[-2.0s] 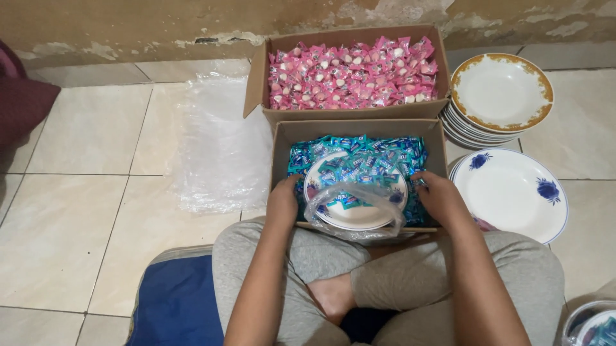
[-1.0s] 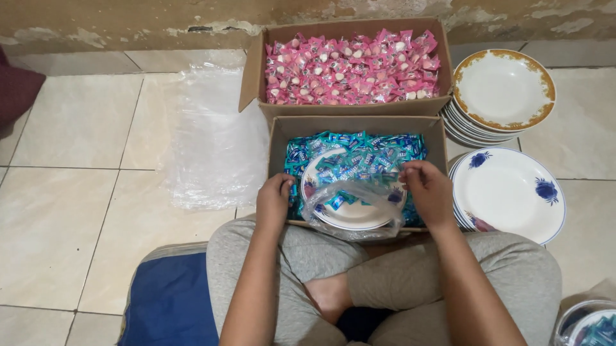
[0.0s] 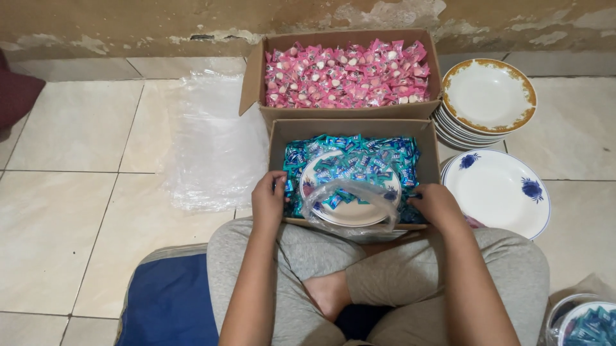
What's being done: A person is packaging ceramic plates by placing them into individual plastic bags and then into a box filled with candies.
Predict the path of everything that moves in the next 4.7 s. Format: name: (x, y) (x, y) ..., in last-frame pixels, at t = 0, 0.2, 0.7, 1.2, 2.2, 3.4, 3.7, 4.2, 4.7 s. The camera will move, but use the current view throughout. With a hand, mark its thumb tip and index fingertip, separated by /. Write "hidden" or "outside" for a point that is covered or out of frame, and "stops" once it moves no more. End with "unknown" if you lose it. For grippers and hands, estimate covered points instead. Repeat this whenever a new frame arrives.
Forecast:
teal wrapped candy: (288, 186) (318, 194) hidden hidden hidden hidden hidden hidden hidden
teal wrapped candy: (413, 196) (414, 192) (413, 192) (416, 192) (382, 180) hidden hidden hidden hidden
teal wrapped candy: hidden hidden hidden hidden (282, 175) (282, 174) (333, 203) hidden hidden
left hand: (282, 180)/(286, 177) (313, 187)/(318, 180) (310, 178)/(321, 170) (297, 199)/(302, 202) (288, 180)/(288, 169) (290, 178)/(288, 165) (339, 211)/(346, 198) (294, 181)/(300, 168) (289, 190)/(296, 188)
right hand: (413, 201)/(415, 194) (410, 200)/(416, 192) (411, 197)/(416, 189) (413, 198)/(418, 189) (378, 190)/(374, 177) (407, 203)/(408, 196) (411, 204)/(411, 195) (412, 202)/(410, 192) (416, 193)/(414, 185)

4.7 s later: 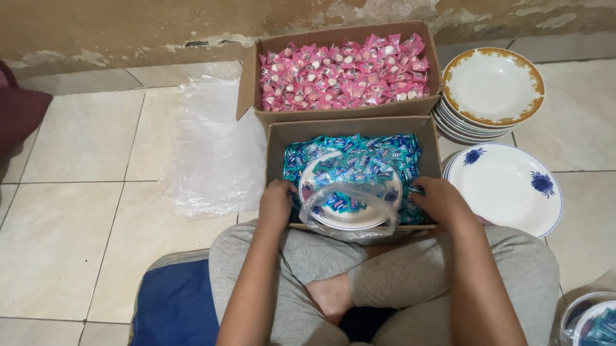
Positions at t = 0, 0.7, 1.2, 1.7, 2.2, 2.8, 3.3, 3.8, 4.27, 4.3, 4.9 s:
teal wrapped candy: (415, 190) (365, 203) hidden hidden hidden hidden hidden hidden hidden hidden hidden
teal wrapped candy: hidden (288, 181) (290, 183) (289, 180) (289, 182) (287, 180) (332, 202) hidden hidden hidden hidden
teal wrapped candy: hidden hidden hidden hidden (408, 198) (411, 190) (414, 188) (413, 188) (414, 180) (414, 180) (350, 213)
left hand: (288, 195)/(295, 193) (286, 190)/(286, 172) (290, 192)/(291, 174) (289, 191)/(288, 173) (289, 192)/(289, 174) (287, 189)/(284, 172) (336, 207)/(341, 194) (304, 215)/(311, 209) (296, 195)/(290, 192) (294, 195)/(289, 191) (293, 188)/(287, 182)
right hand: (416, 195)/(415, 186) (368, 214)/(360, 197) (332, 206)/(347, 202) (414, 184)/(414, 177) (415, 202)/(410, 194) (415, 195)/(409, 188) (416, 193)/(412, 186) (417, 193)/(412, 187) (416, 187)/(412, 181) (416, 185)/(412, 179) (358, 217)/(349, 208)

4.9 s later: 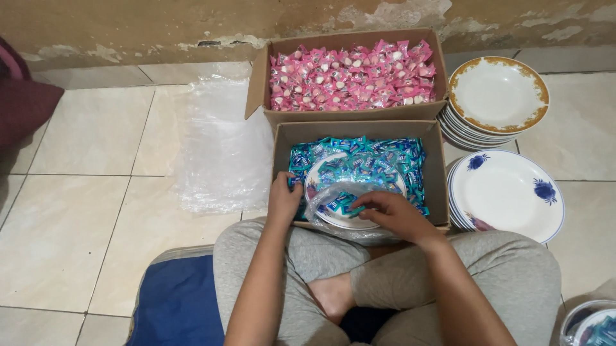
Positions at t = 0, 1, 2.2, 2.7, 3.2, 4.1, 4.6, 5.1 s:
teal wrapped candy: (295, 182) (296, 182) (358, 216) hidden hidden hidden hidden hidden
teal wrapped candy: hidden hidden (420, 188) (417, 185) (420, 185) (352, 204) hidden hidden
left hand: (299, 185)/(293, 179) (301, 185)/(297, 181) (358, 217)/(369, 208) (296, 167)/(302, 156) (299, 201)/(302, 203) (300, 193)/(301, 188) stops
right hand: (365, 214)/(355, 206) (416, 200)/(410, 201) (420, 194)/(420, 186) (421, 190)/(418, 182) (421, 190)/(420, 182) (353, 214)/(350, 205) (375, 195)/(371, 194) (400, 216)/(402, 208)

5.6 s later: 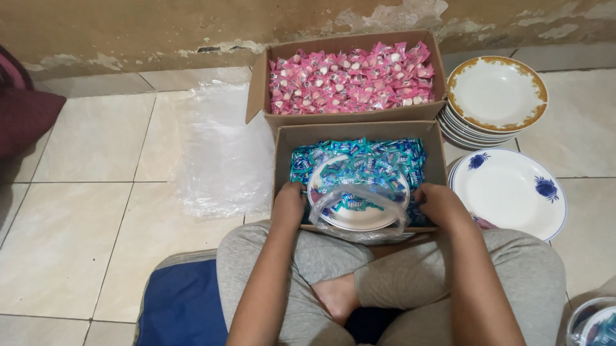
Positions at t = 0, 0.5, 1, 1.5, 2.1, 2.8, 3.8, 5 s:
left hand: (302, 198)/(304, 193) (303, 198)/(304, 192) (300, 201)/(301, 195) (355, 225)/(366, 213) (315, 215)/(317, 211) (295, 194)/(294, 173) (297, 191)/(300, 181) (360, 212)/(366, 203)
right hand: (424, 208)/(417, 202) (426, 201)/(420, 199) (431, 201)/(423, 192) (430, 197)/(422, 191) (427, 194)/(419, 191) (430, 193)/(421, 190) (401, 198)/(399, 196) (423, 194)/(418, 191)

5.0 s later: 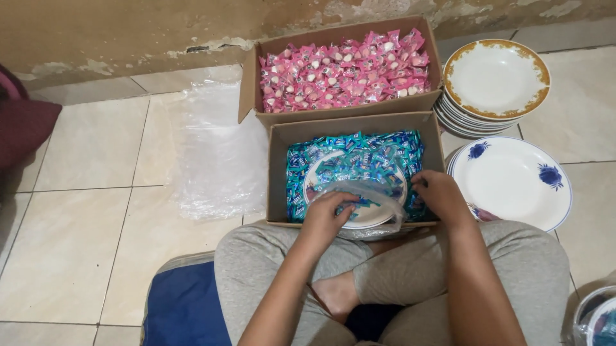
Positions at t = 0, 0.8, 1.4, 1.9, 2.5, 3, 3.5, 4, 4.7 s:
teal wrapped candy: (421, 184) (418, 182) (381, 200) hidden hidden hidden hidden hidden hidden
teal wrapped candy: hidden hidden (288, 194) (279, 190) (278, 192) (279, 193) (351, 210) hidden hidden
teal wrapped candy: hidden hidden hidden hidden hidden (417, 184) (419, 184) (417, 179) (405, 179)
left hand: (353, 208)/(360, 199) (295, 199)/(303, 195) (290, 198)/(288, 198) (283, 188)/(286, 190) (284, 190)/(287, 191) (288, 189)/(290, 187) (349, 220)/(355, 203) (317, 212)/(308, 204) (295, 194)/(294, 191)
right hand: (418, 187)/(414, 184) (416, 184)/(412, 184) (386, 194)/(380, 189) (417, 184)/(418, 176) (414, 194)/(409, 190) (417, 188)/(414, 182) (419, 187)/(415, 180) (421, 184)/(417, 176) (409, 180)/(401, 174)

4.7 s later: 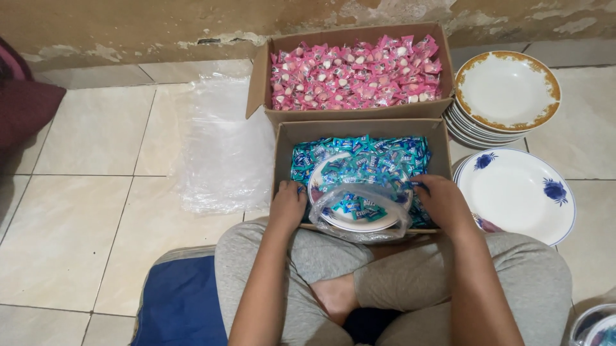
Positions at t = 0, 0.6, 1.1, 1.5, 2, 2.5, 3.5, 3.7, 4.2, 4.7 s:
teal wrapped candy: (415, 185) (382, 182) hidden hidden hidden hidden hidden hidden hidden hidden
teal wrapped candy: hidden hidden (301, 188) (299, 189) (292, 186) (336, 214) hidden hidden hidden hidden
teal wrapped candy: hidden hidden hidden (420, 189) (424, 189) (420, 190) (420, 189) (420, 188) (369, 200) hidden
left hand: (302, 194)/(301, 191) (301, 194)/(307, 184) (301, 196)/(308, 182) (301, 195)/(306, 182) (298, 189)/(301, 180) (344, 216)/(349, 209) (303, 198)/(303, 199) (305, 195)/(298, 189) (306, 199)/(299, 192) (304, 192)/(301, 188)
right hand: (419, 186)/(411, 179) (390, 188)/(381, 180) (409, 209)/(406, 209) (420, 194)/(422, 185) (434, 190)/(426, 182) (431, 193)/(413, 180) (431, 193)/(414, 179) (430, 191)/(411, 175) (386, 202)/(361, 195) (342, 233)/(345, 213)

